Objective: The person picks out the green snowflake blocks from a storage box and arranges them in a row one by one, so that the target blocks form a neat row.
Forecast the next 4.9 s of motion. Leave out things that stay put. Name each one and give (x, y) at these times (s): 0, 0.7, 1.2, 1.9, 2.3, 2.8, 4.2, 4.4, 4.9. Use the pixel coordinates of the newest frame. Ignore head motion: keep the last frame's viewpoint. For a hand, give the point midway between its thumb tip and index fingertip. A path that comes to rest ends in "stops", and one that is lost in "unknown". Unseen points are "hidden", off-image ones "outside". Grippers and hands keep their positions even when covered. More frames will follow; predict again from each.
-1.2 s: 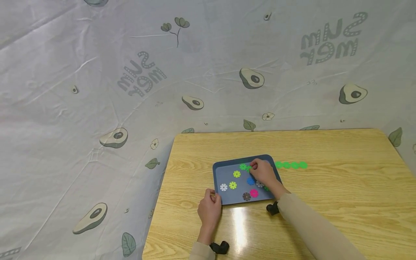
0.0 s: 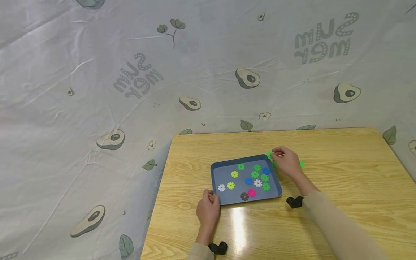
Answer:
green snowflake block: (271, 155) (296, 156) (306, 159) (307, 162) stops
right hand: (276, 153) (302, 154) (312, 157) (315, 161) (315, 161) (313, 160) (261, 158) (255, 161) (247, 167)

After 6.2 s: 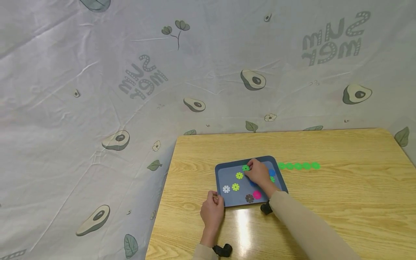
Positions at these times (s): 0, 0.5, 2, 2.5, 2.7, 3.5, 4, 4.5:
green snowflake block: (246, 168) (246, 168) (295, 155) (318, 159) (324, 160) (324, 165) (323, 165) hidden
right hand: (251, 169) (252, 166) (300, 153) (325, 157) (331, 160) (333, 166) (333, 165) (324, 160)

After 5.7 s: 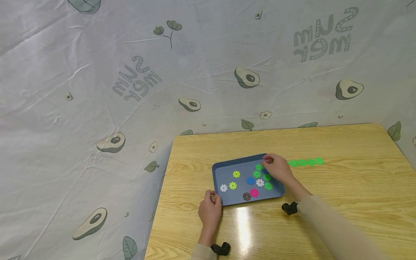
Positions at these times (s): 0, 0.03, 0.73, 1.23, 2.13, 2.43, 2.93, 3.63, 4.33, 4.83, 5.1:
green snowflake block: (257, 174) (257, 174) (256, 173) (256, 174) (256, 173) (259, 167) (275, 159) (309, 156) (330, 158) stops
right hand: (267, 161) (266, 162) (259, 173) (259, 174) (260, 171) (264, 165) (281, 156) (315, 155) (336, 158) stops

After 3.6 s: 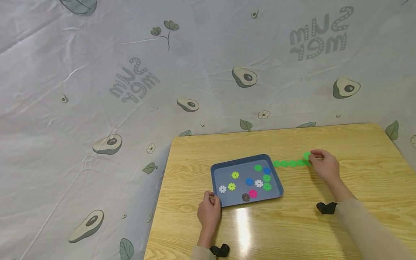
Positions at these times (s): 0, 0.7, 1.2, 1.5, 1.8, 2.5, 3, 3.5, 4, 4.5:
green snowflake block: (307, 155) (328, 157) stops
right hand: (313, 154) (334, 157) (333, 158) (333, 159) (335, 160) (327, 160) (301, 156) (276, 157) (263, 163) (261, 165)

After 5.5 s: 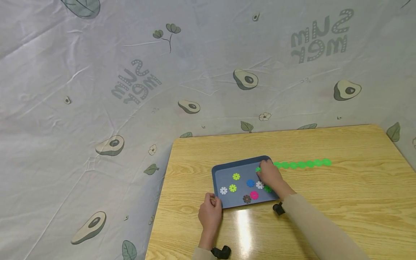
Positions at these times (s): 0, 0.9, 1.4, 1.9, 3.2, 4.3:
green snowflake block: (259, 170) (265, 162) (286, 154) (310, 155) (336, 159) hidden
right hand: (264, 170) (269, 159) (291, 152) (314, 153) (344, 160) (333, 162)

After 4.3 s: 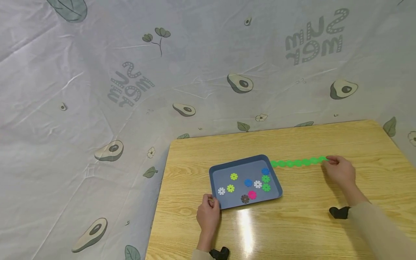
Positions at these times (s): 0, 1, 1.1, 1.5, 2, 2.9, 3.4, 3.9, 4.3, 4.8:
green snowflake block: (266, 188) (266, 188) (266, 188) (266, 188) (265, 189) (267, 190) (265, 183) (291, 166) (320, 158) (339, 157)
right hand: (329, 160) (280, 175) (278, 177) (271, 186) (267, 189) (269, 191) (271, 185) (299, 166) (326, 158) (345, 156)

